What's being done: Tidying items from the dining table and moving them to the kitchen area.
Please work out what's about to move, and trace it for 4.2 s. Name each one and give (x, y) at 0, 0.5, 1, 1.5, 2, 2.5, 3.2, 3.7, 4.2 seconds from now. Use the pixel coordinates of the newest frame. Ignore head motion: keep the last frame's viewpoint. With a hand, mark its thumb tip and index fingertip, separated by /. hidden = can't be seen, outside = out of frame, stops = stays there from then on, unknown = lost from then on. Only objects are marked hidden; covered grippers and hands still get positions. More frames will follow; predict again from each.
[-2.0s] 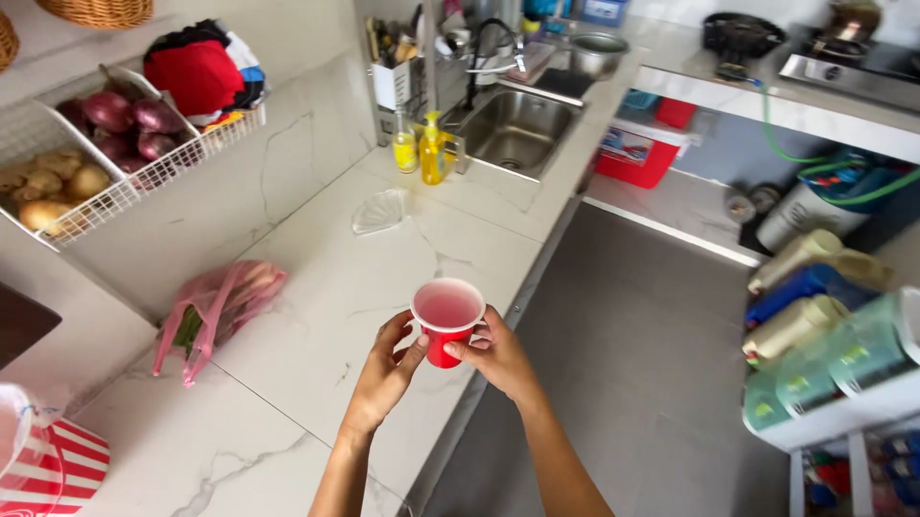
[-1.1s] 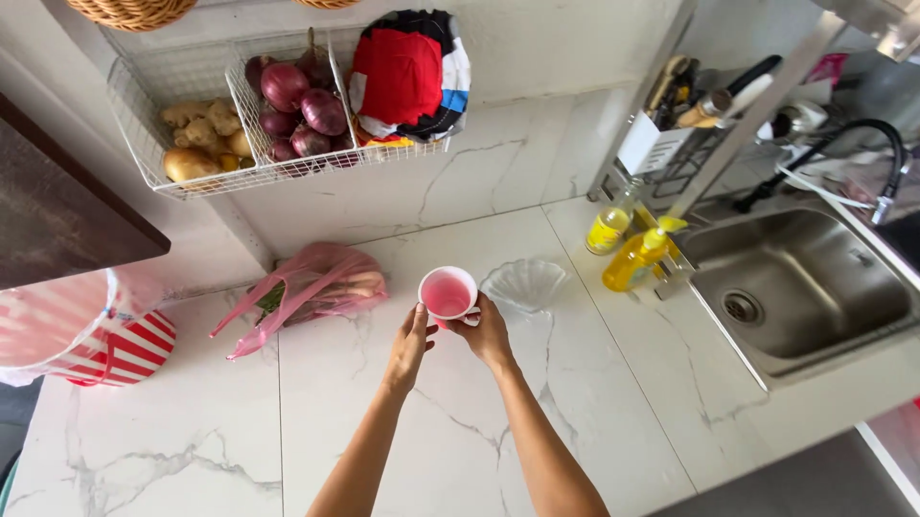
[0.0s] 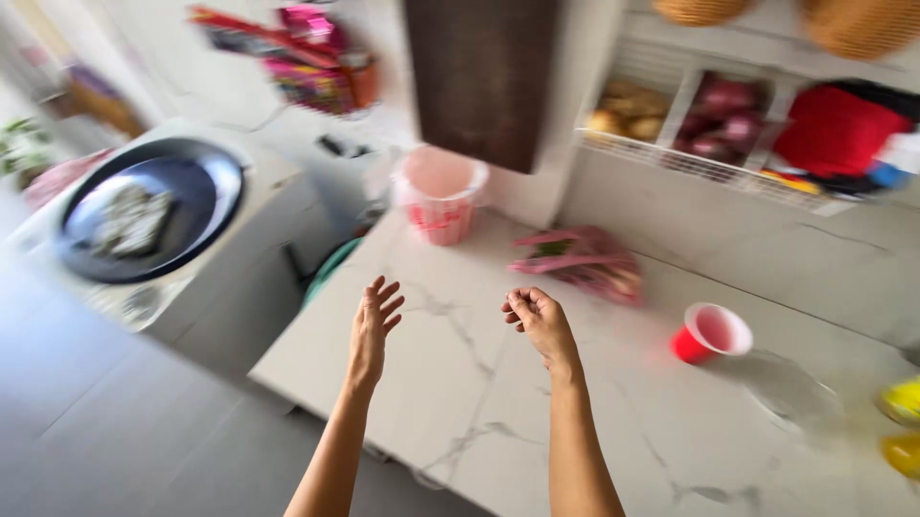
left hand: (369, 292)/(384, 276) outside outside outside outside outside outside unknown
right hand: (512, 297)/(507, 302) (177, 353)/(175, 362) outside outside outside outside outside outside unknown

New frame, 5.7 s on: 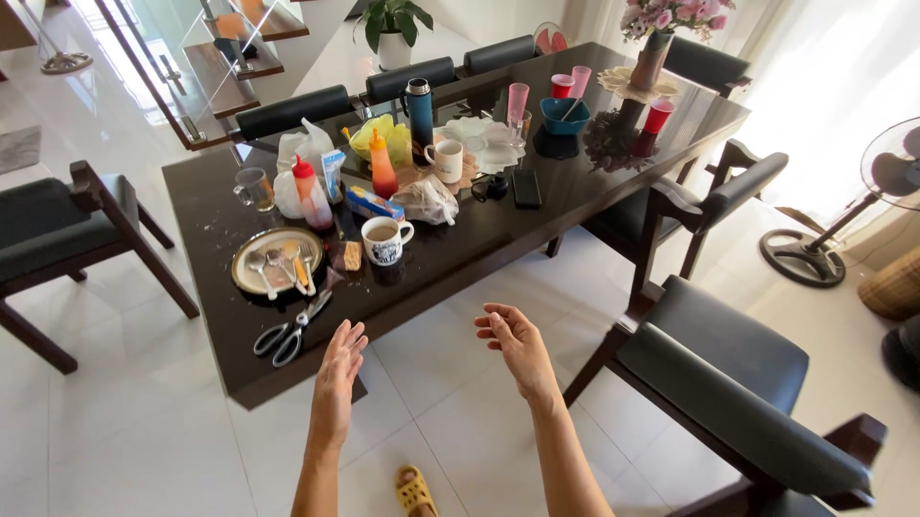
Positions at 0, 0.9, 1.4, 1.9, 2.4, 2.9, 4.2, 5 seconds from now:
white mug with dark print: (382, 241) (382, 241) (378, 250) (379, 242) (375, 218) (333, 207) outside hidden
left hand: (341, 352)/(346, 325) (341, 229)/(343, 232) (351, 241)/(351, 249) (350, 231)/(365, 242) (334, 211)/(352, 216) (305, 215)/(324, 214) outside unknown
right hand: (495, 316)/(483, 309) (407, 188)/(401, 194) (393, 219)/(395, 224) (393, 226)/(396, 238) (396, 207)/(392, 217) (349, 179)/(354, 193) outside unknown

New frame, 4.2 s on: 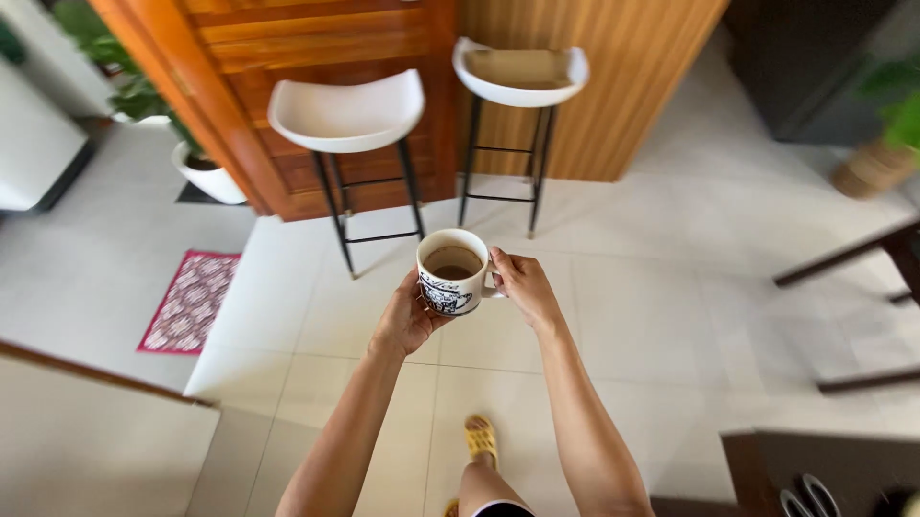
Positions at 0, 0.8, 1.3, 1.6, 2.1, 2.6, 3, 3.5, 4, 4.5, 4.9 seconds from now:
white mug with dark print: (451, 273) (183, 173) (34, 130) outside outside outside outside outside outside outside outside
left hand: (416, 265)/(442, 273) (143, 178)/(184, 184) outside/(36, 137) outside outside outside outside outside outside outside outside
right hand: (495, 247)/(492, 278) (192, 128)/(203, 155) (44, 89)/(70, 115) outside/(5, 83) outside outside outside outside outside outside outside

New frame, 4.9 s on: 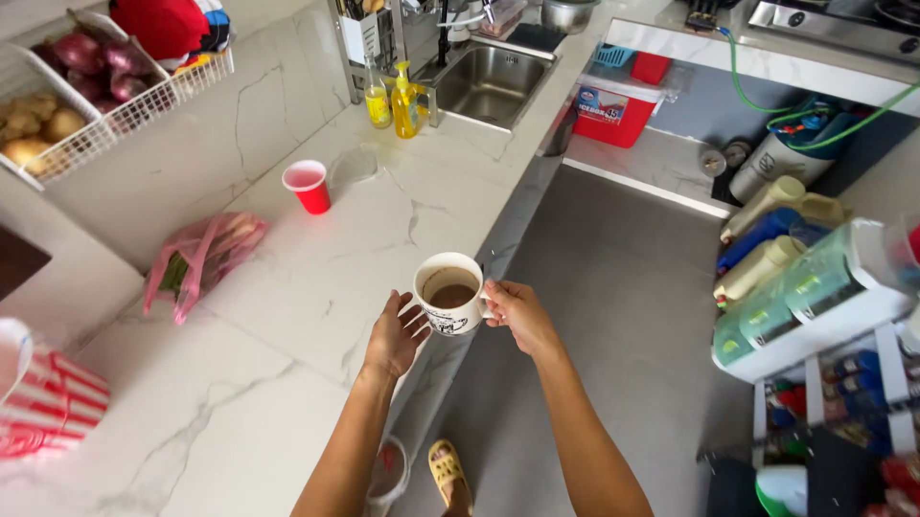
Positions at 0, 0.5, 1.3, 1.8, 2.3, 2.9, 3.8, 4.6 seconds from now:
white mug with dark print: (448, 293) (410, 202) (342, 199) (339, 192) (353, 191) (353, 191) hidden hidden
left hand: (394, 298)/(414, 298) (407, 197)/(378, 188) (364, 204)/(314, 197) (361, 195)/(305, 189) (349, 191)/(292, 198) (244, 329)/(203, 347) outside unknown
right hand: (490, 281)/(489, 303) (438, 190)/(438, 206) (351, 182)/(360, 197) (364, 179)/(355, 178) (341, 139)/(337, 134) (249, 257)/(238, 258) outside unknown

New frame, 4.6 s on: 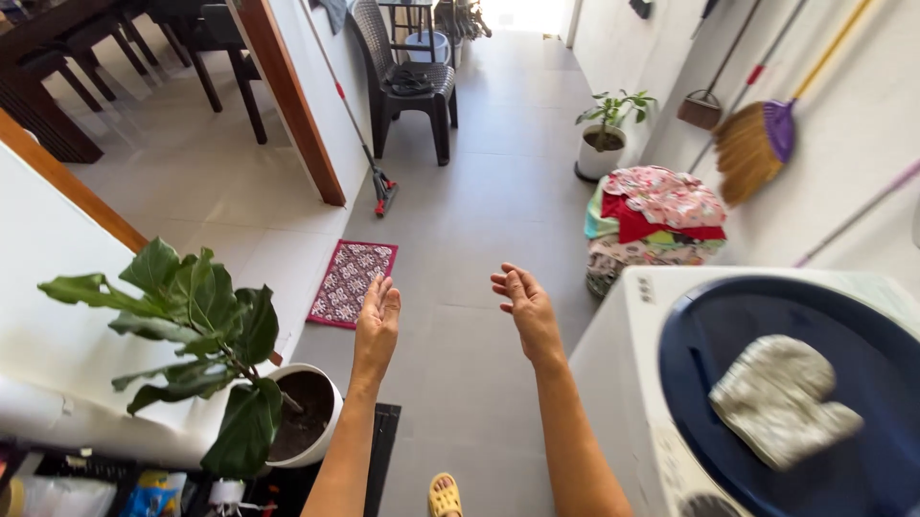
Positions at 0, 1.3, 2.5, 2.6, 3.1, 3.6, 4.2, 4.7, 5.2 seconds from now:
left hand: (397, 290)/(380, 273) (212, 53)/(203, 61) outside outside outside outside outside outside outside
right hand: (510, 275)/(500, 268) (273, 41)/(268, 47) outside outside outside outside outside outside outside

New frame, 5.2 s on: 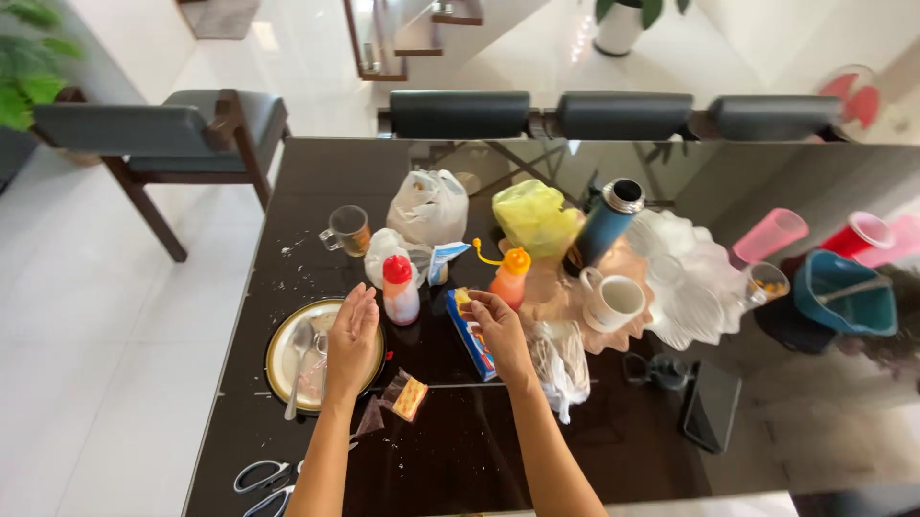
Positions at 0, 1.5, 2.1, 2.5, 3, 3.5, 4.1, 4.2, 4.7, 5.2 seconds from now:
red-topped ketchup squeeze bottle: (400, 289) (402, 291) (403, 295) (401, 298) (401, 296) (401, 298) (395, 297) (396, 295) (396, 257) (264, 321)
tiny red nozzle cap: (390, 355) hidden (396, 250) (393, 252) (393, 256) (392, 260) (391, 265) (391, 264) (396, 168) (159, 241)
left hand: (372, 304)/(364, 285) (389, 279)/(376, 262) (401, 264)/(396, 253) (401, 269)/(398, 256) (402, 268)/(397, 256) (387, 259)/(397, 254) (357, 273)/(381, 265) (353, 276)/(386, 267) (366, 264)/(381, 256) (249, 358)/(253, 335)
right hand: (476, 303)/(468, 294) (425, 314)/(427, 310) (399, 261)/(400, 251) (394, 258)/(397, 249) (395, 255)/(396, 254) (394, 254)/(394, 249) (406, 286)/(403, 264) (398, 303)/(406, 268) (393, 244)/(408, 227) (291, 326)/(274, 324)

